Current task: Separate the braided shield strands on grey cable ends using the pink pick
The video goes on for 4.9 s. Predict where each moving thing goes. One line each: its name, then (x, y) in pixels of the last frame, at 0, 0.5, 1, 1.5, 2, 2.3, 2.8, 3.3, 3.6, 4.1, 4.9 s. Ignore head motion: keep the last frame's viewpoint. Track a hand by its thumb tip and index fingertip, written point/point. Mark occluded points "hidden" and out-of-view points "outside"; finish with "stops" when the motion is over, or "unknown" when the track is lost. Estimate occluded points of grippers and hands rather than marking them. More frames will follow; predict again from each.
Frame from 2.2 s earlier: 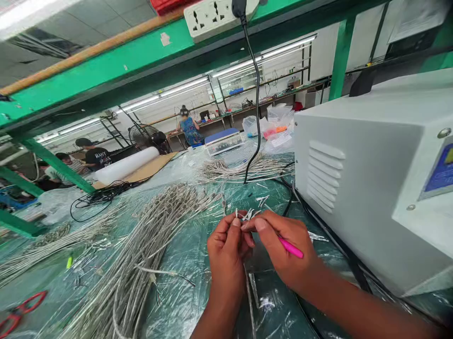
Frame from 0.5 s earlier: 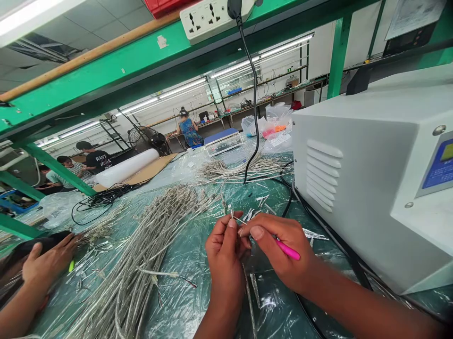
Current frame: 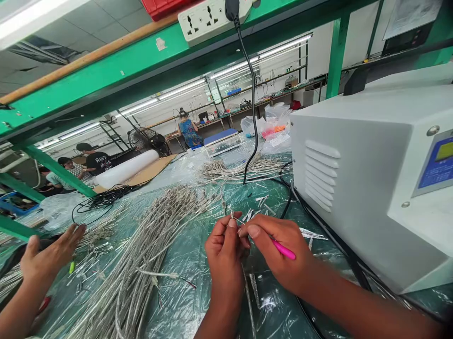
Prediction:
right hand: (250, 228)/(252, 250) (249, 221)/(247, 241) (248, 227)/(252, 251) (247, 228)/(243, 246) (242, 236)/(240, 249) (245, 233)/(241, 247) (246, 227)/(250, 249) (248, 228)/(245, 246) (247, 224)/(244, 244) (251, 227)/(242, 243) (251, 226)/(237, 244)

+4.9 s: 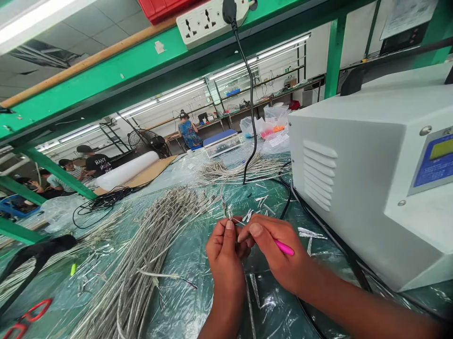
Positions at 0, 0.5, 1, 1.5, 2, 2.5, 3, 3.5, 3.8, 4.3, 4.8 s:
pink-handled pick: (278, 244) (277, 245) (297, 212) (282, 240) (280, 242) (280, 240) (280, 243) (280, 244) (281, 239) (280, 244) (282, 240)
right hand: (250, 226)/(237, 244) (249, 228)/(235, 244) (274, 197)/(261, 207) (256, 222)/(253, 249) (252, 226)/(246, 250) (254, 221)/(247, 241) (254, 226)/(251, 250) (253, 225)/(248, 248) (257, 218)/(249, 239) (254, 226)/(252, 252) (254, 218)/(248, 241)

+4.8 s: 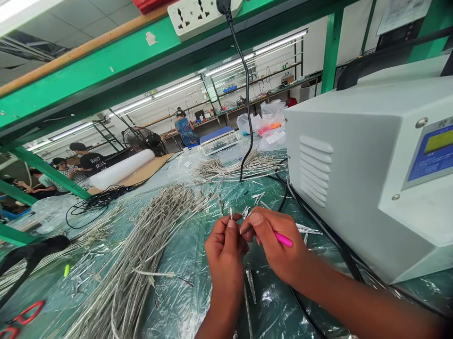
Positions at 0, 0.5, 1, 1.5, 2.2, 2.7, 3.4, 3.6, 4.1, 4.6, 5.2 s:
pink-handled pick: (277, 236) (276, 240) (276, 239) (280, 241) (279, 233) (277, 238) (276, 240) (277, 240) (278, 239) (266, 219) (256, 235)
grey braided cable: (231, 218) (231, 217) (232, 218) (235, 218) (234, 218) (233, 218) (233, 219) (233, 219) (235, 219) (231, 226) (230, 251)
left hand: (235, 218)/(241, 222) (235, 220)/(241, 219) (236, 219)/(242, 221) (239, 219)/(245, 222) (239, 219)/(244, 220) (240, 218)/(243, 218) (241, 218)/(243, 218) (240, 218)/(243, 218) (241, 219)/(246, 221) (237, 228)/(243, 227) (227, 249)/(236, 251)
right hand: (249, 215)/(243, 238) (248, 222)/(245, 249) (249, 219)/(241, 241) (253, 221)/(251, 249) (256, 210)/(252, 237) (250, 219)/(246, 248) (250, 220)/(247, 248) (250, 221)/(247, 248) (249, 219)/(245, 243) (248, 202)/(249, 217) (229, 250)/(226, 241)

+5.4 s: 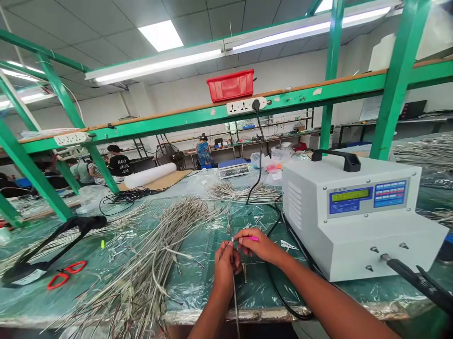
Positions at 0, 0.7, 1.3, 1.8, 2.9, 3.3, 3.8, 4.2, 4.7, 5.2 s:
pink-handled pick: (251, 238) (247, 242) (247, 242) (247, 242) (257, 230) (254, 242) stops
grey braided cable: (232, 243) (235, 257) (239, 250) (234, 254) stops
left hand: (232, 239)/(237, 240) (239, 243)/(244, 243) (239, 250)/(245, 258) (230, 256)/(238, 266) (234, 252)/(237, 263) stops

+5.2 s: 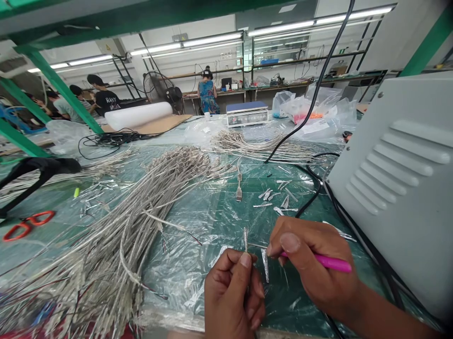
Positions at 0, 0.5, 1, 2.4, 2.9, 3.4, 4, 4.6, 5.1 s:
pink-handled pick: (314, 258) (308, 259) (307, 262) (318, 254) (294, 245) (329, 255) (308, 252) (317, 259) (318, 261)
right hand: (280, 235)/(277, 265) (272, 241)/(269, 263) (270, 246)/(269, 272) (283, 231)/(277, 259) (260, 228)/(263, 253) (295, 228)/(285, 262) (274, 227)/(271, 254) (282, 236)/(277, 267) (283, 237)/(278, 269)

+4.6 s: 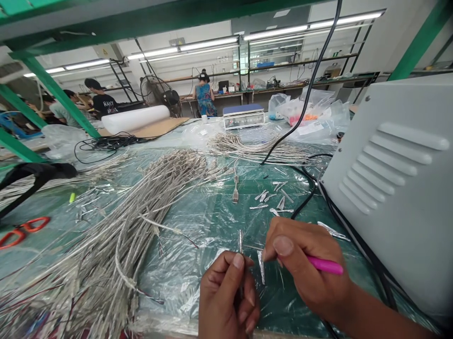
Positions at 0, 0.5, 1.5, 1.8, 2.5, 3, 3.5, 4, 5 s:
pink-handled pick: (307, 260) (308, 261) (307, 265) (302, 266) (297, 258) (312, 267) (302, 269) (291, 241) (297, 266)
right hand: (273, 238)/(270, 268) (274, 239)/(271, 270) (273, 246)/(273, 275) (268, 247)/(267, 273) (264, 243)/(260, 262) (277, 247)/(277, 275) (267, 254)/(269, 280) (265, 221)/(267, 243) (263, 249)/(263, 275)

